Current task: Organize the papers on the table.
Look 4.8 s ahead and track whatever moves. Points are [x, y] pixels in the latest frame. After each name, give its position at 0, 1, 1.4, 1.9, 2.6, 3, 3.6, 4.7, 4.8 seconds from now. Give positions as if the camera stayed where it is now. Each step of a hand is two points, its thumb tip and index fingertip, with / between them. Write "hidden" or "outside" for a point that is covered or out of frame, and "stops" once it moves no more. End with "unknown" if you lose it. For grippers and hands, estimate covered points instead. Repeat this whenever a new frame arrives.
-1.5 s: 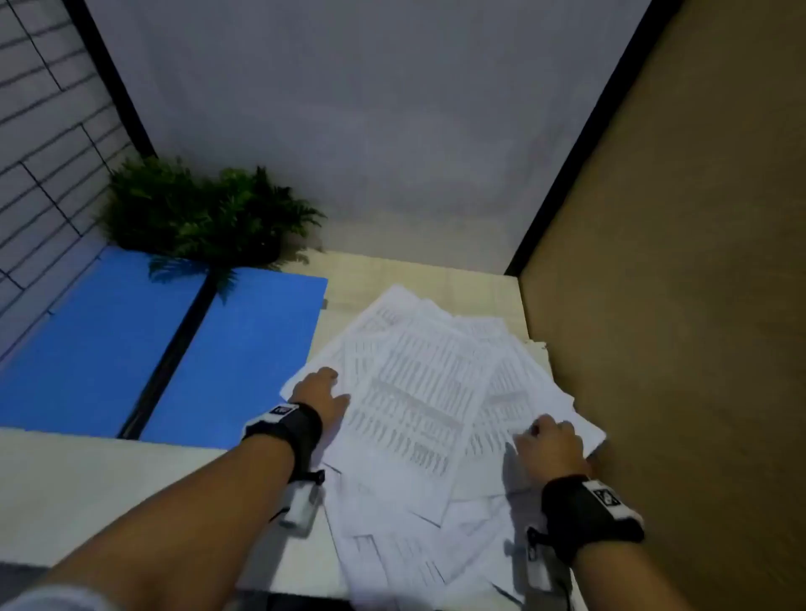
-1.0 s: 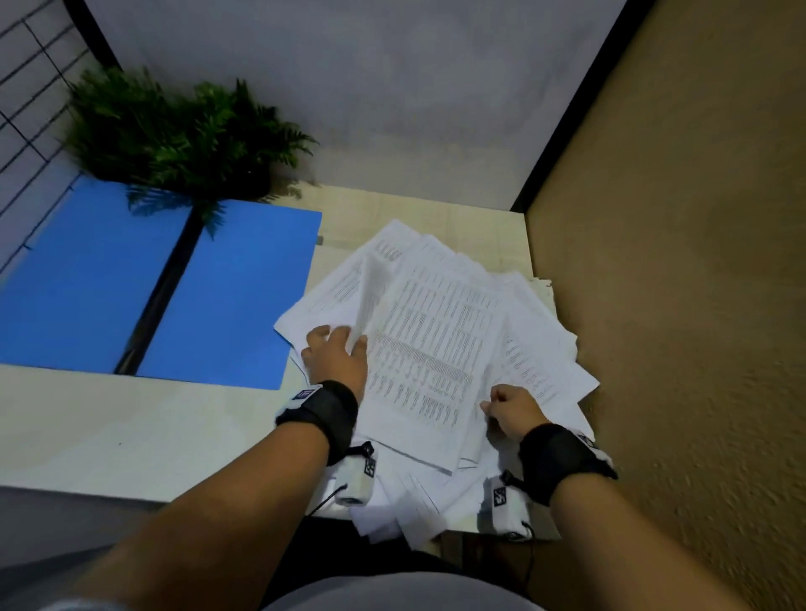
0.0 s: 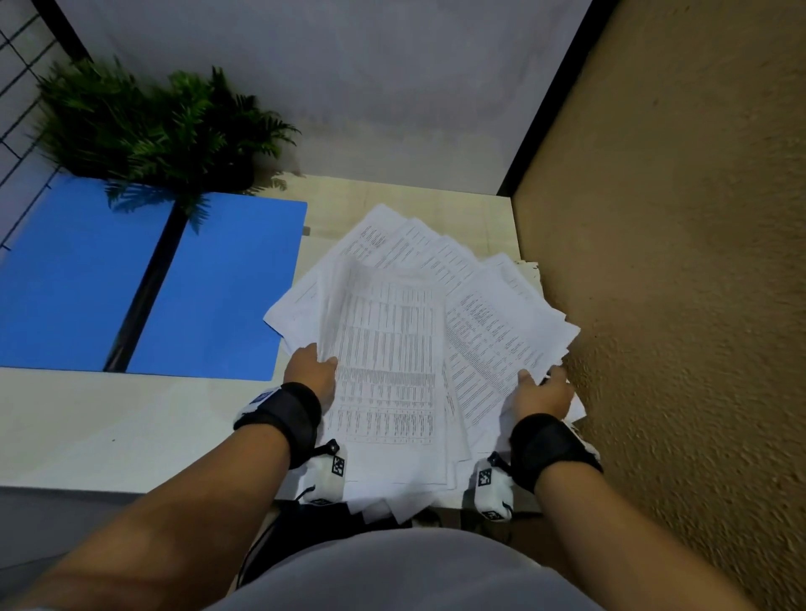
stack of printed white papers: [388, 372] [393, 338] [410, 340] [400, 372] [376, 380] [381, 379] [396, 388] [432, 331] [420, 352]
left hand: [331, 358]/[326, 355] [347, 314]/[330, 304] [375, 315]/[367, 311] [365, 370]/[348, 365] [341, 378]/[328, 374] [349, 381]/[334, 359] [347, 358]/[330, 357] [343, 353]/[349, 337] [334, 373]/[353, 374]
right hand: [527, 371]/[546, 369] [497, 386]/[502, 375] [510, 390]/[502, 383] [491, 389]/[490, 395] [529, 375]/[544, 358] [530, 388]/[536, 388] [482, 374]/[481, 373] [464, 339]/[465, 350] [457, 349]/[463, 343]

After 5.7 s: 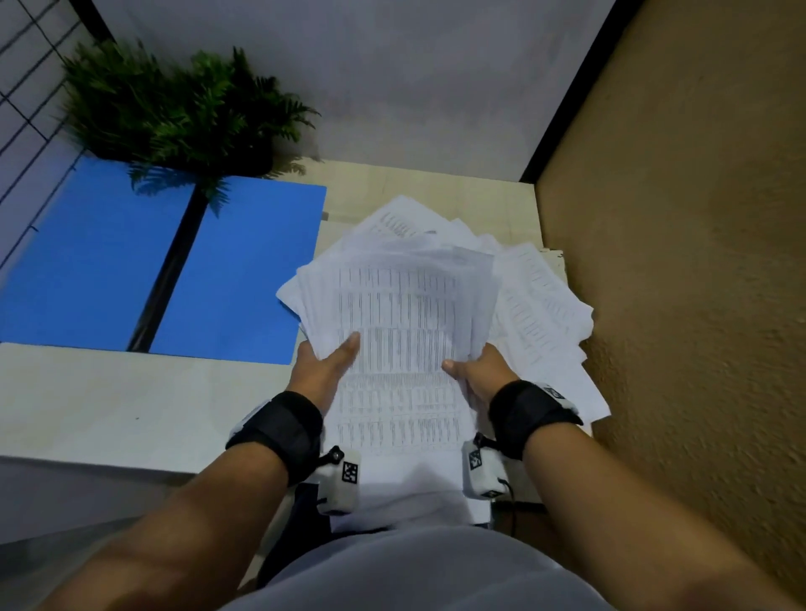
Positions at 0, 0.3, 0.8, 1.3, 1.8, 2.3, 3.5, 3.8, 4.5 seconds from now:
stack of printed white papers: [398, 365] [383, 370] [418, 376] [371, 302] [388, 295] [386, 289] [385, 372] [399, 377] [381, 374]
printed white sheet: hidden hidden hidden [494, 343] [509, 356] [512, 342] [509, 363] [523, 371] [487, 371]
left hand: [356, 330]/[329, 329] [339, 356]/[330, 342] [397, 355]/[381, 338] [323, 283]/[319, 283] [359, 262]/[335, 260] [348, 255]/[343, 255] [336, 349]/[325, 341] [357, 349]/[341, 343] [328, 362]/[325, 346]
right hand: [443, 366]/[446, 354] [496, 343]/[523, 335] [475, 383]/[458, 384] [500, 376]/[511, 387] [540, 397]/[544, 391] [584, 334]/[579, 332] [518, 369]/[551, 365] [539, 388]/[563, 381] [491, 367]/[508, 342]

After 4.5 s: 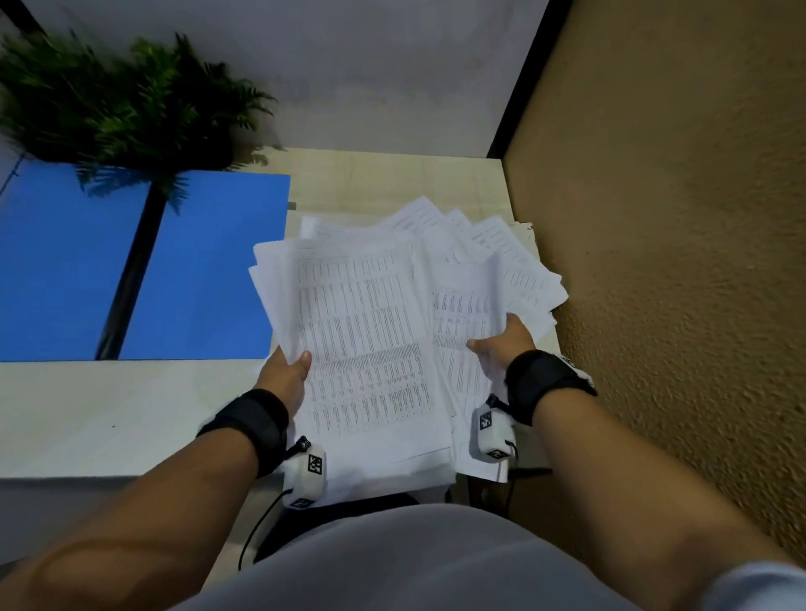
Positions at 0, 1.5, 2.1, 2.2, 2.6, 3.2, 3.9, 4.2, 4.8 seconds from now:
stack of printed white papers: [361, 359] [344, 356] [366, 356] [367, 353] [367, 355] [363, 358] [374, 359] [333, 345] [322, 334]
printed white sheet: [466, 346] [389, 370] hidden hidden hidden hidden hidden hidden hidden
few printed white sheets: hidden [442, 294] [442, 294] [461, 307] [475, 314] [497, 232] hidden hidden hidden
small bunch of printed sheets: hidden hidden hidden hidden hidden hidden [433, 263] [433, 263] [447, 292]
left hand: [307, 352]/[302, 337] [335, 337]/[321, 330] [313, 352]/[304, 340] [312, 352]/[303, 342] [311, 352]/[300, 343] [314, 355]/[314, 334] [332, 360]/[321, 351] [286, 362]/[275, 341] [282, 357]/[268, 337]
right hand: [469, 342]/[484, 316] [448, 323]/[451, 326] [519, 348]/[543, 347] [522, 350]/[537, 339] [496, 333]/[505, 322] [575, 208]/[572, 190] [456, 357]/[444, 352] [455, 330]/[456, 317] [487, 314]/[489, 315]

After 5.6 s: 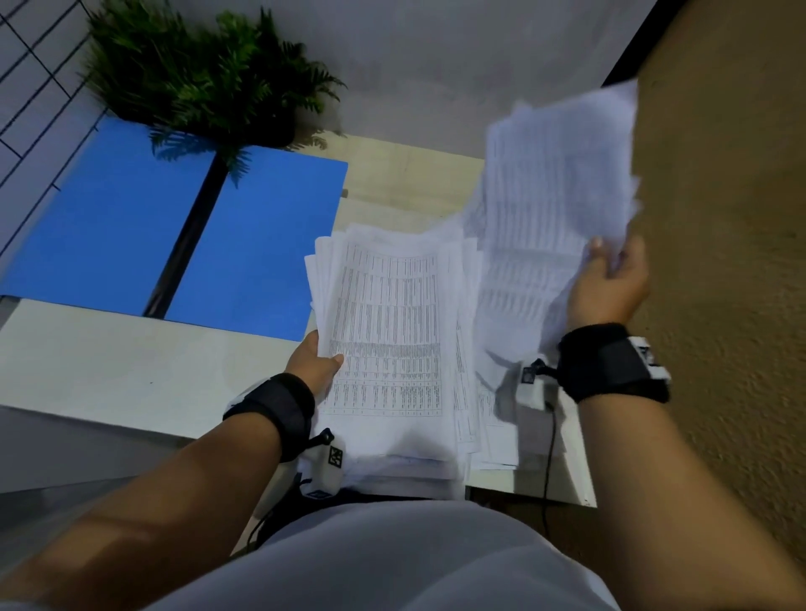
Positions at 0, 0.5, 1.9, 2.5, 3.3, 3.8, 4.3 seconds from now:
stack of printed white papers: [390, 353] [389, 390] [410, 353] [439, 333] [385, 351] [384, 354] [416, 344]
small bunch of printed sheets: [552, 227] [521, 196] hidden hidden hidden hidden hidden
printed white sheet: [569, 309] [569, 309] [569, 309] [569, 309] [534, 304] [483, 334] hidden
left hand: [342, 358]/[337, 334] [337, 339]/[329, 333] [367, 357]/[356, 346] [402, 347]/[385, 321] [346, 349]/[329, 347] [348, 346]/[332, 343] [381, 338]/[347, 314]
right hand: [601, 238]/[601, 232] [623, 203]/[624, 182] [489, 370]/[476, 371] [480, 363]/[481, 342] [576, 330]/[573, 306] [481, 348]/[488, 349] [458, 360]/[467, 343]

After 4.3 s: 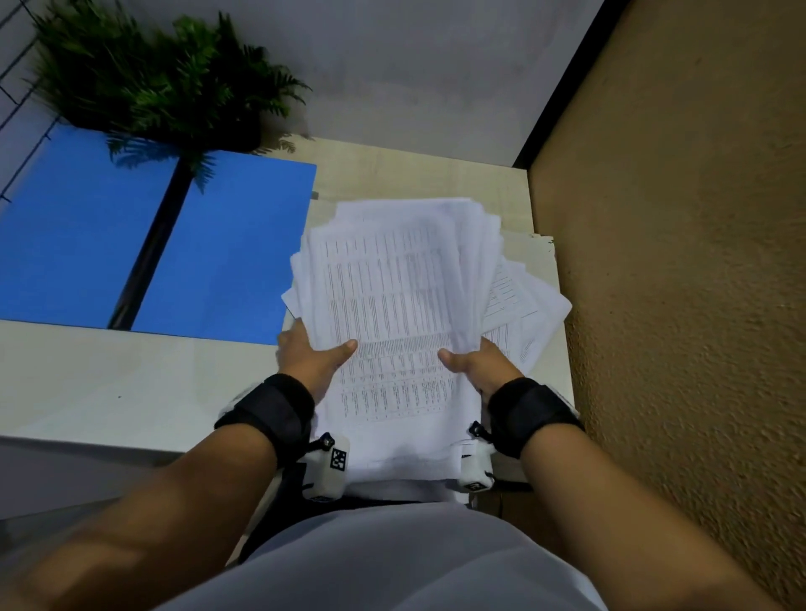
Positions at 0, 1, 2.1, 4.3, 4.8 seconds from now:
stack of printed white papers: [393, 340] [342, 340] [331, 367] hidden [369, 356]
few printed white sheets: [506, 296] [472, 303] [398, 327] hidden hidden
left hand: [356, 336]/[322, 315] [306, 349]/[292, 341] [311, 320]/[307, 325] unknown
right hand: [434, 354]/[443, 337] [518, 315]/[516, 313] [467, 281]/[470, 301] unknown

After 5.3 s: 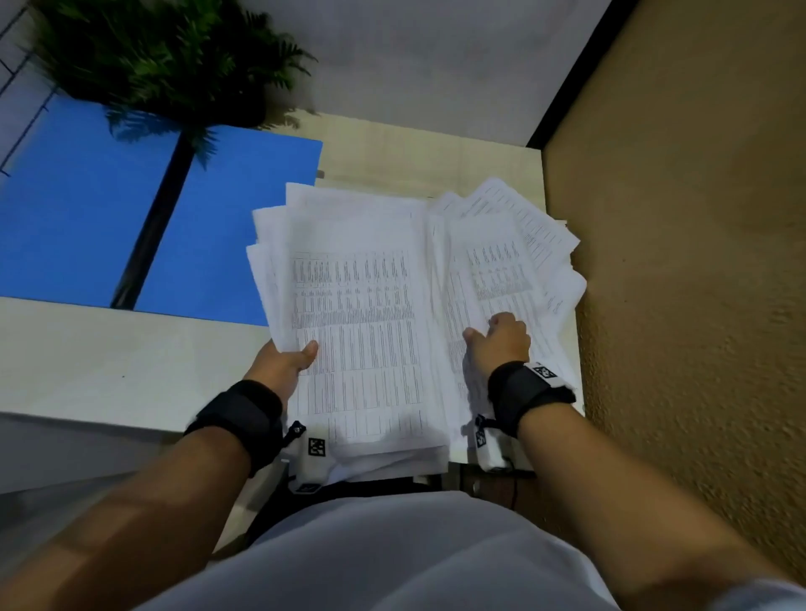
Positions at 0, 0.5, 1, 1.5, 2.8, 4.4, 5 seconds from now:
stack of printed white papers: [359, 328] [392, 336] [396, 339] [377, 340] [374, 346] [368, 355] [357, 349]
creased printed sheet: [497, 277] [505, 290] [497, 296] [584, 205] hidden hidden hidden
printed white sheet: hidden hidden hidden hidden [506, 278] [386, 324] [470, 259]
left hand: [318, 344]/[309, 330] [357, 335]/[340, 329] [353, 336]/[343, 319] [328, 342]/[317, 322] [310, 293]/[319, 311] [305, 294]/[322, 315] [311, 288]/[323, 308]
right hand: [467, 330]/[484, 324] [488, 308]/[488, 325] [498, 347]/[496, 351] [629, 247]/[627, 244] [460, 319]/[457, 321] [465, 324]/[452, 309] [536, 287]/[536, 287]

